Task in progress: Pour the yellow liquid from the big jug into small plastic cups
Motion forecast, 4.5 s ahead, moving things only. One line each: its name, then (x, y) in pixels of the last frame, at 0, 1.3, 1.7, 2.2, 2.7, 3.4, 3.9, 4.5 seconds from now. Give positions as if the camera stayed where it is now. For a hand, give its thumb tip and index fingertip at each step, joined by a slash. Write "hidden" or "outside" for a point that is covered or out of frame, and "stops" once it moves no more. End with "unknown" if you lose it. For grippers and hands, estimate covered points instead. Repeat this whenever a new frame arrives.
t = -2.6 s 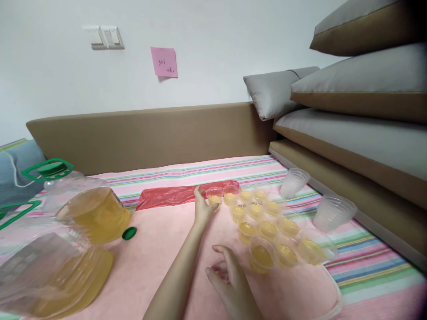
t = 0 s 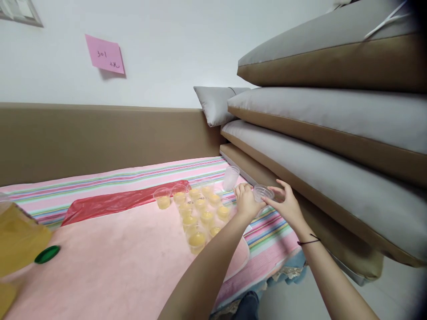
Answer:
large clear uncapped jug with green handle: (5, 298) (5, 298) (5, 298) (5, 298) (5, 298) (5, 298) outside outside
small clear plastic cup: (263, 196) (224, 206) (142, 276) (133, 285) (130, 288) stops
left hand: (266, 203)/(255, 188) (227, 249)/(215, 219) outside/(90, 314) outside/(116, 292) outside/(93, 294) unknown
right hand: (262, 197)/(275, 181) (228, 225)/(258, 186) (137, 291)/(162, 238) (125, 301)/(148, 246) (131, 292)/(152, 244) outside/(15, 314) outside outside

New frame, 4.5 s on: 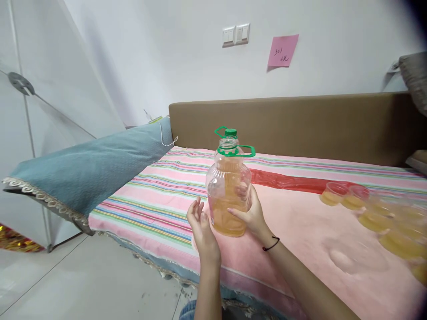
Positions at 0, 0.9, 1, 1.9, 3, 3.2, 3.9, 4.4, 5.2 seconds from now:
large clear uncapped jug with green handle: (229, 191) outside outside hidden hidden hidden hidden hidden hidden
left hand: (200, 210)/(196, 202) outside/(328, 236) outside/(361, 255) outside outside outside outside outside outside
right hand: (227, 207)/(242, 178) outside/(412, 284) outside unknown

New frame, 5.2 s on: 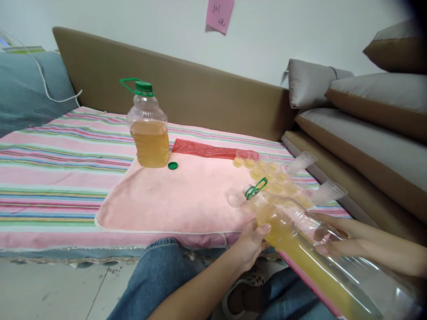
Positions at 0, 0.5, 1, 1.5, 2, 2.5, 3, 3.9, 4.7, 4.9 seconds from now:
large clear uncapped jug with green handle: (319, 253) (318, 253) (319, 253) (318, 253) (318, 253) (318, 252) (312, 246) (237, 166) (131, 157) (135, 160)
left hand: (271, 224)/(277, 218) (270, 223)/(277, 218) (270, 223)/(277, 218) (270, 223)/(277, 218) (269, 223)/(277, 217) (269, 222)/(276, 217) (265, 215)/(270, 210) (159, 198)/(165, 189) (129, 204)/(128, 201) (129, 205)/(136, 200)

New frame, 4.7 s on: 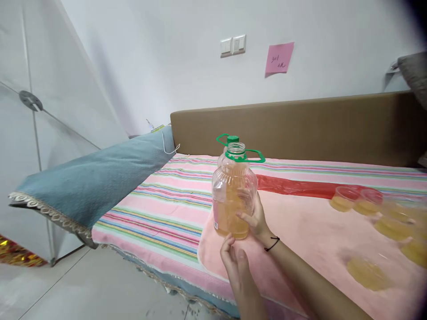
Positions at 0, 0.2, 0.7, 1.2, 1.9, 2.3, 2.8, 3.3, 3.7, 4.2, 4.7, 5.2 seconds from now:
small clear plastic cup: (370, 271) (370, 271) (370, 271) (370, 271) (376, 252) (368, 210) (367, 208) (367, 206) (366, 206) (372, 209) (371, 203) (371, 203)
left hand: (239, 244)/(232, 238) (241, 246)/(240, 239) (272, 243)/(267, 239) (368, 278)/(350, 253) (393, 255)/(345, 221) (383, 216)/(354, 191) (380, 211)/(350, 189) (380, 211)/(353, 189) (376, 211)/(349, 188) (378, 214)/(341, 191) (395, 261)/(364, 244) outside/(389, 278)
right hand: (235, 211)/(243, 185) (233, 213)/(243, 186) (291, 212)/(295, 177) outside outside outside outside outside outside outside outside unknown

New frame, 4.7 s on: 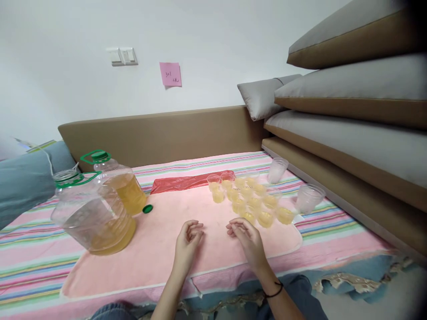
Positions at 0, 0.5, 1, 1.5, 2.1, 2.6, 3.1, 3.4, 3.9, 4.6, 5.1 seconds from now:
small clear plastic cup: hidden (312, 193) (309, 194) (310, 193) (307, 195) (311, 192) (311, 193) (315, 189) (228, 212) (208, 226) (208, 230)
left hand: (204, 230)/(198, 224) (210, 250)/(206, 242) (202, 242)/(200, 238) (203, 243)/(202, 238) (205, 248)/(204, 236) (204, 248)/(200, 229) (206, 250)/(200, 229) (205, 250)/(200, 230) (197, 245)/(197, 238) (174, 250)/(177, 243) (171, 252)/(174, 244)
right hand: (233, 223)/(231, 225) (322, 204)/(331, 201) (318, 182)/(321, 177) (305, 191)/(328, 174) (305, 191)/(331, 172) (307, 188)/(337, 167) (309, 189)/(336, 166) (311, 182)/(342, 158) (226, 217)/(233, 177) (201, 236)/(205, 202) (201, 240)/(206, 211)

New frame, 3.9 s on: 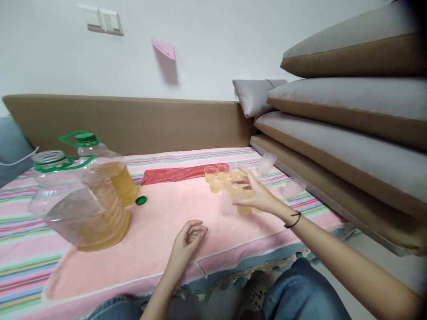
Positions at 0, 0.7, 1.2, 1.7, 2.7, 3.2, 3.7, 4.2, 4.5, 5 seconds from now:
large clear uncapped jug with green handle: (81, 205) (81, 205) (81, 205) (81, 205) (80, 216) (71, 219) (125, 243) (222, 299) (243, 298) (262, 287)
small clear plastic cup: (232, 198) (209, 214) (210, 218) (210, 222) stops
left hand: (205, 230)/(202, 224) (182, 236)/(182, 231) (181, 239)/(180, 232) (178, 241)/(177, 235) (56, 277)/(48, 275) (23, 296)/(3, 298) (61, 272)/(75, 255) (177, 297)/(190, 243) (213, 299)/(217, 242) (243, 281)/(238, 236)
right hand: (232, 203)/(238, 166) (206, 222)/(208, 191) (207, 226)/(209, 199) (203, 225)/(207, 193) (79, 241)/(106, 201) (72, 236)/(104, 198) (138, 257)/(155, 206) (249, 312)/(240, 251) (262, 308)/(256, 250) (272, 289)/(266, 237)

